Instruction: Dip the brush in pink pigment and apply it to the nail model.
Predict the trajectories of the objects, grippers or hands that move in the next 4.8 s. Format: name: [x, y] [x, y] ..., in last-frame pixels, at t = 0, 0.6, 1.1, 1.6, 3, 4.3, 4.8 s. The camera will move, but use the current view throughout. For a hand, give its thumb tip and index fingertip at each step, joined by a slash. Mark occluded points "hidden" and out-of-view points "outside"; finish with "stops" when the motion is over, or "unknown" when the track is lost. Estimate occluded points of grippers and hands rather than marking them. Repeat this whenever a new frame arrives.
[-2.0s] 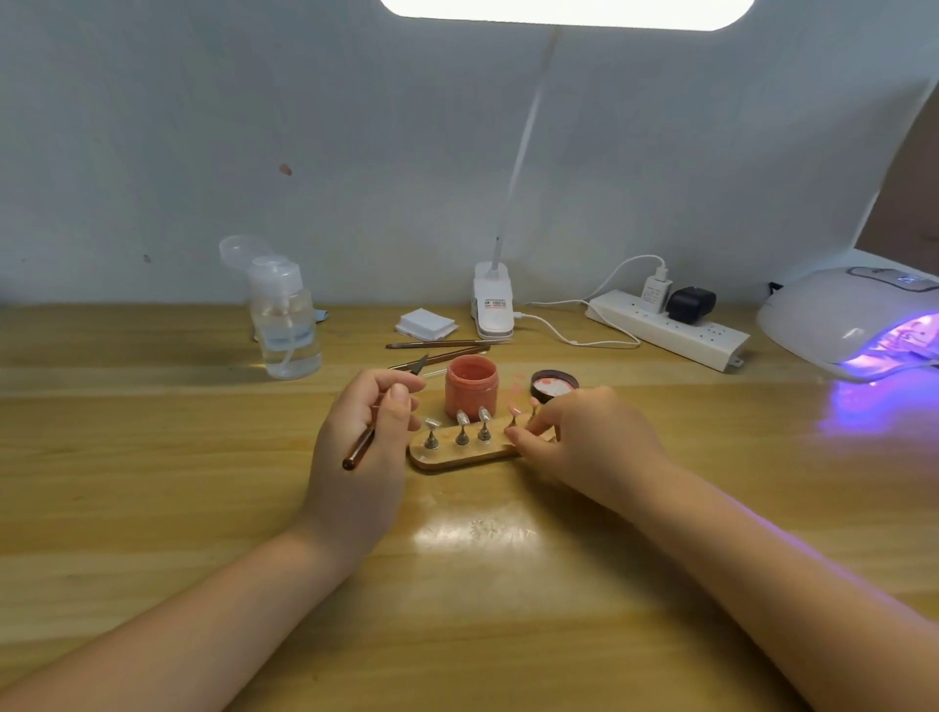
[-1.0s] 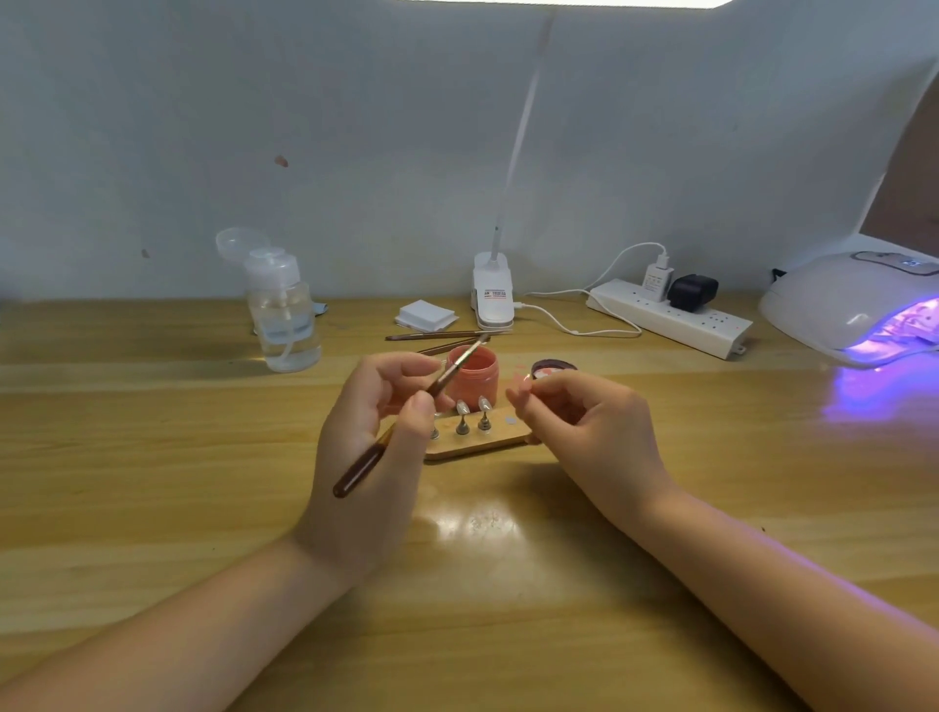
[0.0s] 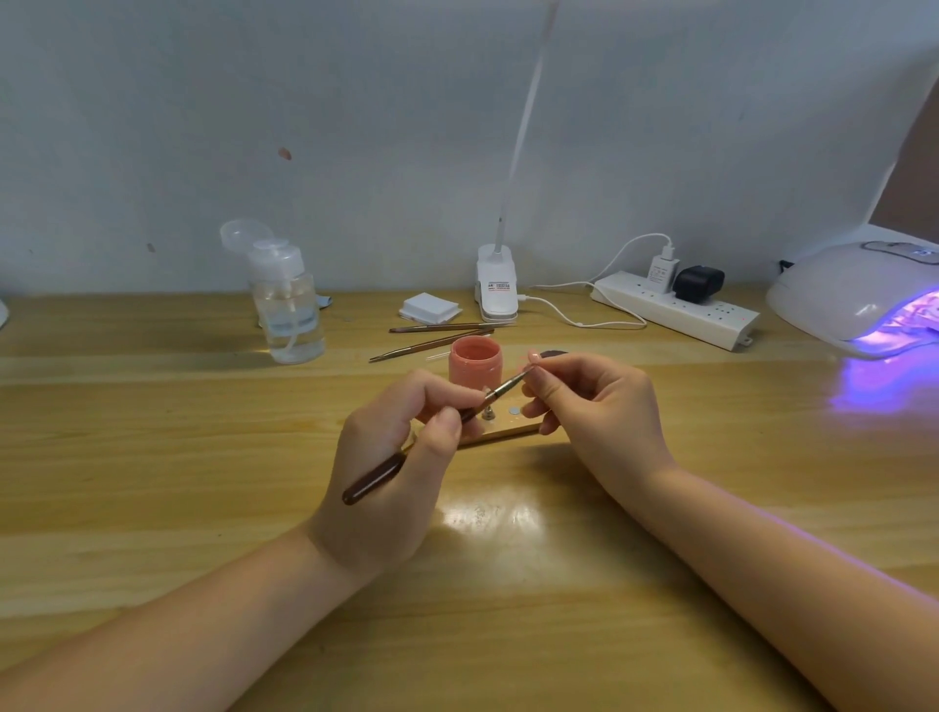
brown-handled nail brush: [440, 432] [404, 348] [454, 284] [406, 273] [440, 423] [447, 421] [459, 426]
nail tip on metal stand: [534, 367] [520, 377] [516, 378] [514, 380] [520, 370] stops
left hand: [456, 400]/[486, 394] [430, 331]/[439, 342] [465, 296]/[453, 308] [420, 282]/[426, 291] [459, 403]/[486, 374] [471, 404]/[490, 376] [487, 412]/[502, 385]
right hand: [528, 374]/[524, 368] [517, 384]/[516, 382] [519, 383]/[514, 385] [515, 383]/[511, 387] [519, 381]/[518, 374] stops

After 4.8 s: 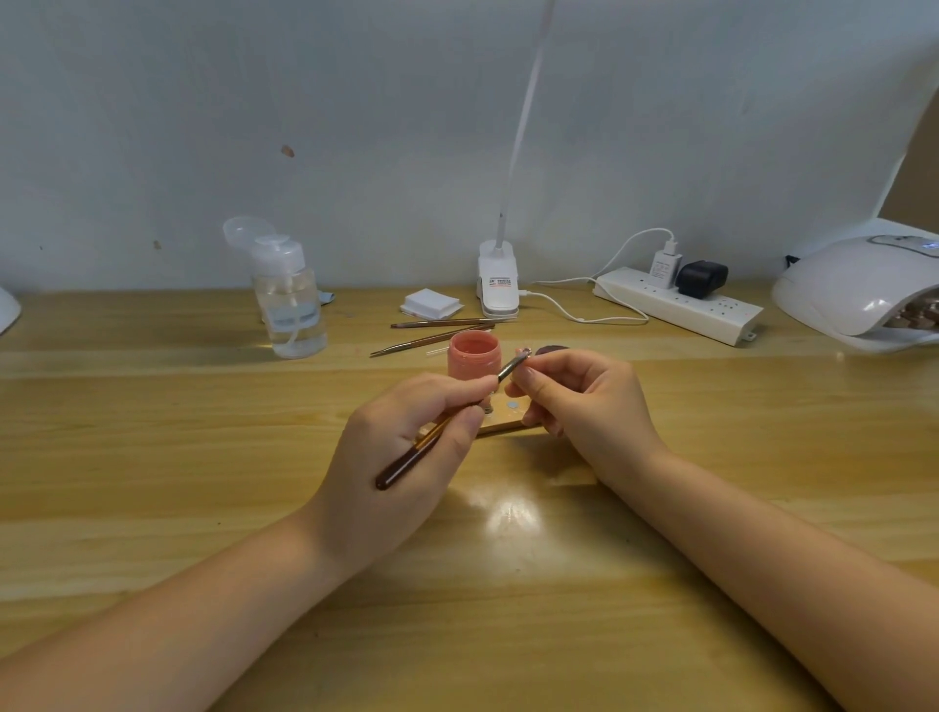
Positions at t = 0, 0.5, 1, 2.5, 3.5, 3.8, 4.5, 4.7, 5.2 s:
brown-handled nail brush: [453, 417] [436, 420] [428, 418] [393, 390] [407, 386] [412, 301] [426, 278] [388, 288] [357, 300]
nail tip on metal stand: [524, 363] [521, 362] [518, 357] [511, 394] hidden hidden hidden hidden hidden
nail tip on metal stand: [486, 405] [486, 405] [486, 405] [486, 405] [508, 396] [509, 399] [518, 395] stops
left hand: [482, 403]/[497, 377] [458, 400]/[487, 380] [449, 389]/[475, 368] [414, 364]/[431, 355] [426, 360]/[446, 355] [445, 288]/[452, 310] [437, 279]/[436, 289] [398, 287]/[404, 301] [369, 288]/[380, 298]
right hand: [518, 371]/[515, 371] [518, 373]/[515, 371] [526, 366]/[522, 352] [510, 384]/[509, 386] [506, 393]/[506, 398] stops

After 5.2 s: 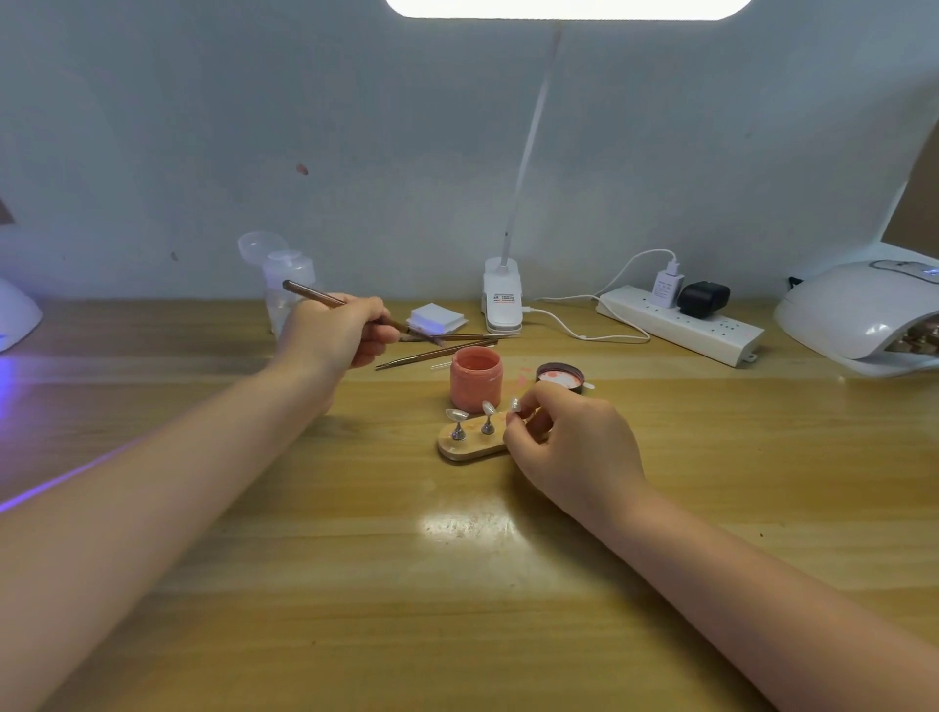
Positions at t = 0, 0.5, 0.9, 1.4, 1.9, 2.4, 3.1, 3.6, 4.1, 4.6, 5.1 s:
brown-handled nail brush: [364, 316] [401, 406] [408, 419] [427, 448] [421, 466] [414, 457] [419, 455] [411, 452] [431, 443] [414, 453] [424, 446]
nail tip on metal stand: [514, 410] [510, 399] [511, 393] [513, 388] [512, 389] [512, 389] [513, 386] [509, 385] [512, 383] stops
left hand: [376, 304]/[386, 314] [442, 400]/[450, 366] [447, 421]/[456, 386] [457, 438]/[470, 396] [457, 442]/[470, 424] [437, 427]/[462, 414] [445, 430]/[468, 416] [441, 428]/[462, 410] [463, 430]/[478, 404] [443, 426]/[466, 409] [450, 423]/[472, 407]
right hand: [508, 413]/[511, 413] [508, 405]/[509, 410] [510, 402]/[510, 398] [513, 398]/[511, 387] stops

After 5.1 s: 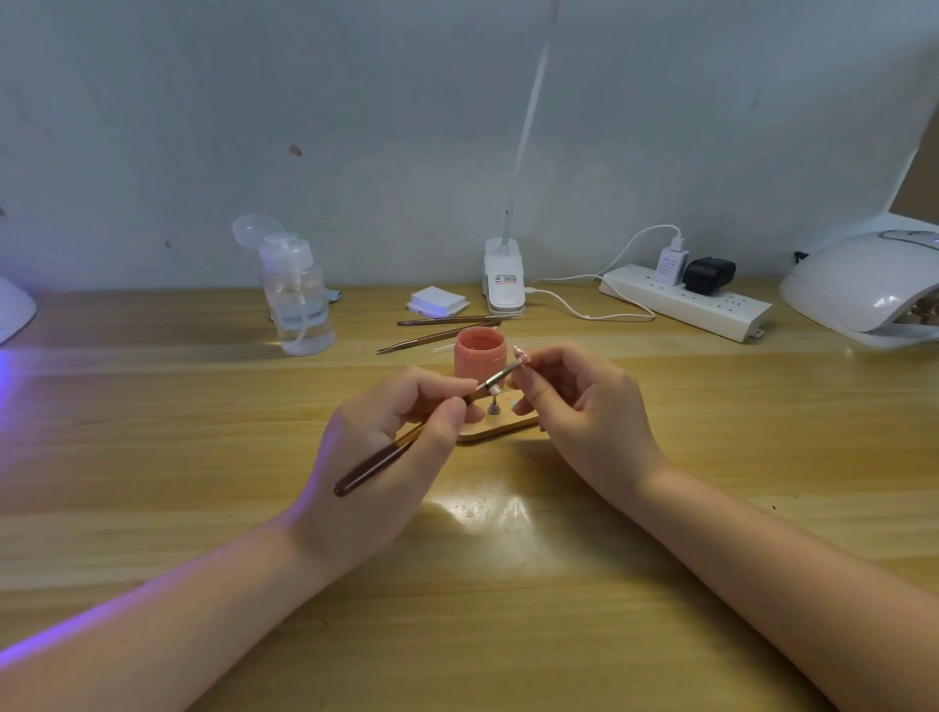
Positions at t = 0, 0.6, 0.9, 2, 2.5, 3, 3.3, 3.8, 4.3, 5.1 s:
brown-handled nail brush: [431, 424] [409, 261] [468, 282] [383, 282] [385, 312] [433, 417] [435, 421] [431, 416] [435, 417] [450, 434]
left hand: [457, 400]/[479, 384] [433, 267]/[444, 277] [477, 296]/[474, 310] [393, 274]/[394, 288] [422, 297]/[423, 296] [466, 399]/[474, 378] [475, 400]/[480, 380] [473, 400]/[475, 379] [473, 396]/[472, 380] [474, 418]/[492, 392]

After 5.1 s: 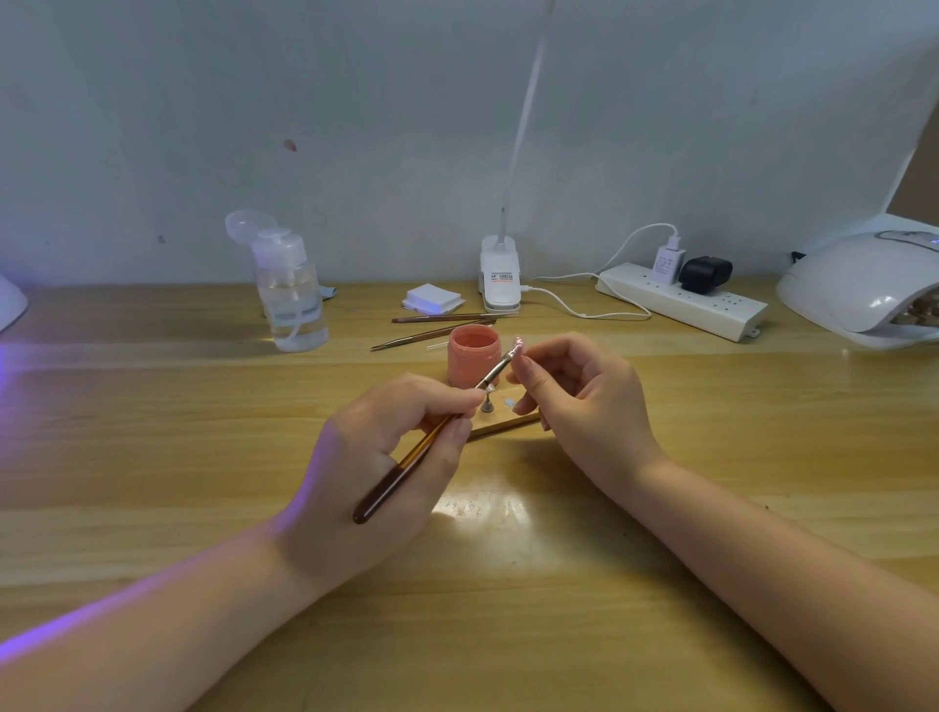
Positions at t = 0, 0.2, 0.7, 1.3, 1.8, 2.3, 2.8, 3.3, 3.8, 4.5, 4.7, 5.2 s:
brown-handled nail brush: [440, 432] [442, 430] [432, 418] [434, 421] [422, 433] [409, 418] [427, 417] [424, 412] [416, 406] [426, 414] [419, 437] [418, 413]
left hand: [464, 416]/[483, 389] [474, 414]/[486, 385] [463, 398]/[482, 366] [469, 400]/[487, 373] [446, 404]/[472, 390] [428, 388]/[453, 380] [451, 397]/[470, 372] [447, 386]/[463, 370] [440, 379]/[460, 373] [450, 391]/[477, 372] [443, 403]/[472, 395] [445, 382]/[467, 375]

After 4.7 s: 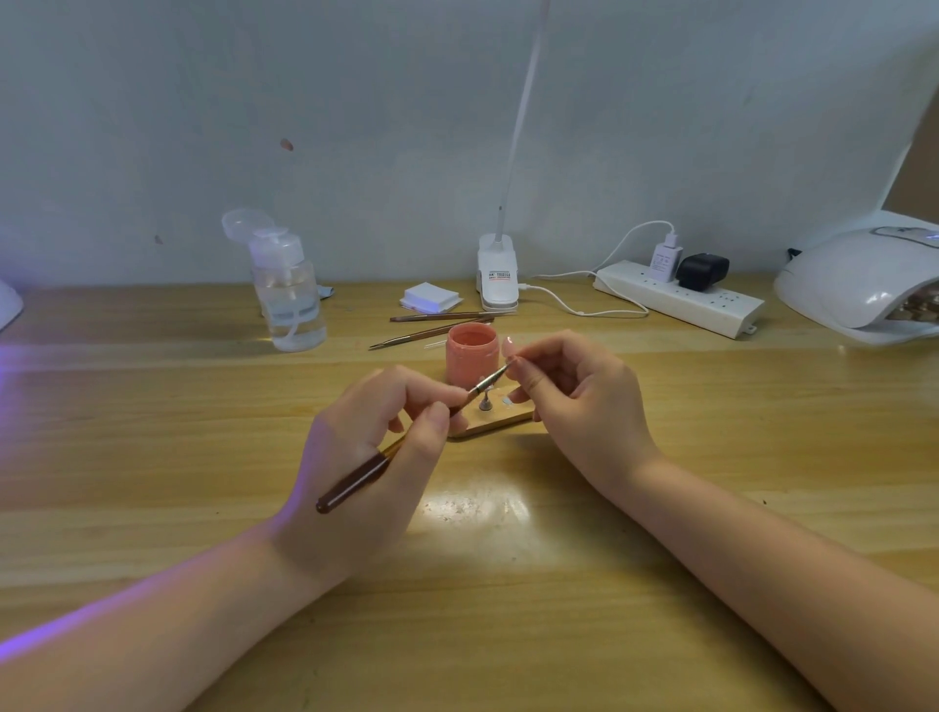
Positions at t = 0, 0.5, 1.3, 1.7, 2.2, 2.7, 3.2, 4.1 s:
brown-handled nail brush: [418, 435] [417, 411] [392, 351] [428, 254] [438, 266] [390, 275] [354, 301] [424, 415]
left hand: [442, 400]/[471, 393] [444, 380]/[465, 373] [416, 325]/[435, 334] [443, 261]/[441, 281] [441, 269]/[449, 289] [405, 254]/[406, 287] [367, 290]/[381, 304] [469, 388]/[479, 361]

